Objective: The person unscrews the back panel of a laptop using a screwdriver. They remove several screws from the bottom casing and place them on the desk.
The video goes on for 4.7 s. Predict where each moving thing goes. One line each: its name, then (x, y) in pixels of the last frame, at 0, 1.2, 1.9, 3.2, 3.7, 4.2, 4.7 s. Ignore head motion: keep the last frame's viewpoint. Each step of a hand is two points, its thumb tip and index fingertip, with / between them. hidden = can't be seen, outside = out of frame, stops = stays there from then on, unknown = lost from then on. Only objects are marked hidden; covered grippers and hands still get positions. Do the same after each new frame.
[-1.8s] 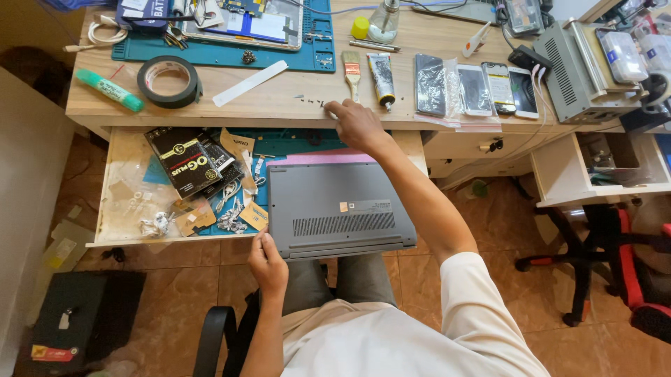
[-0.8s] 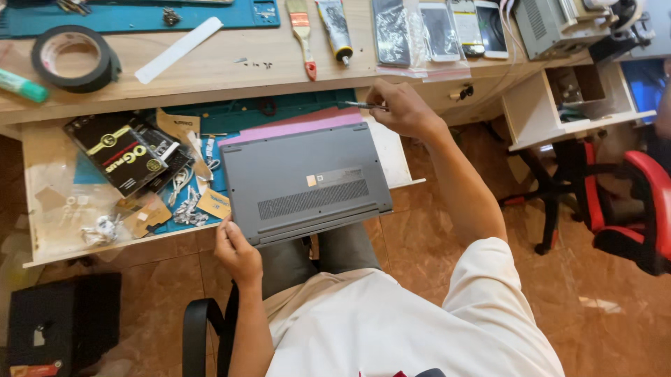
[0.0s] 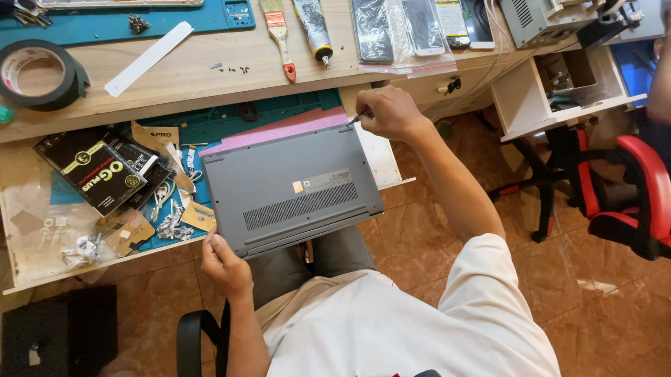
right hand: (363, 119)/(363, 114) (354, 115)/(354, 111) (353, 113)/(350, 105) (349, 109)/(349, 94) (348, 113)/(347, 94) (352, 108)/(351, 95) (356, 113)/(351, 94)

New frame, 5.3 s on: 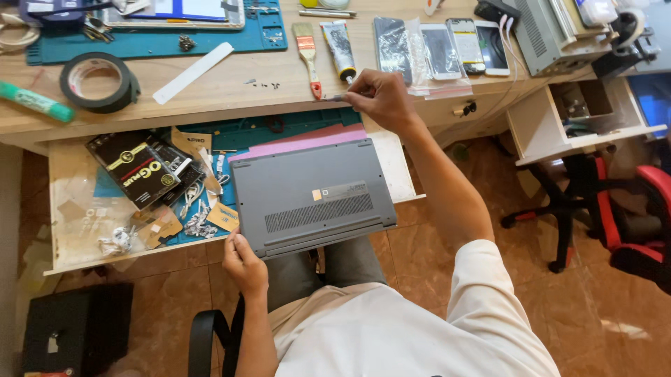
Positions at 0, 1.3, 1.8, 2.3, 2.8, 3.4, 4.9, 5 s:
small metal screwdriver: (339, 98) (295, 79) (286, 88) (285, 93) (283, 86) (303, 128) hidden (271, 100)
right hand: (342, 97)/(344, 93) (302, 86)/(297, 77) (290, 90)/(293, 87) (290, 85)/(293, 84) (283, 76)/(282, 77) (300, 123)/(303, 127) (259, 130)/(258, 124) (267, 105)/(267, 98)

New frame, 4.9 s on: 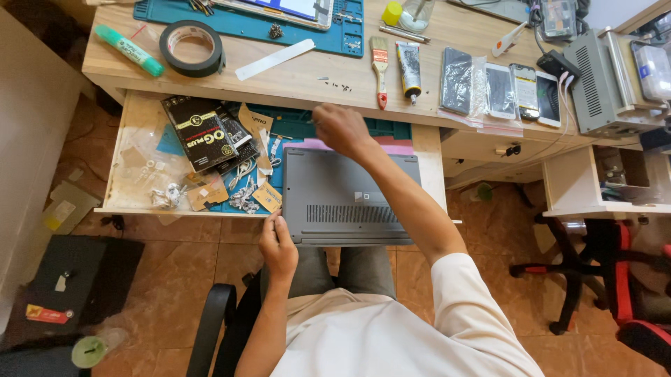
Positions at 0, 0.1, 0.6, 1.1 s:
small metal screwdriver: hidden (338, 101) (408, 68) (432, 76)
right hand: (319, 125)/(320, 119) (333, 104)/(335, 98) (400, 71)/(401, 62) (426, 71)/(434, 80)

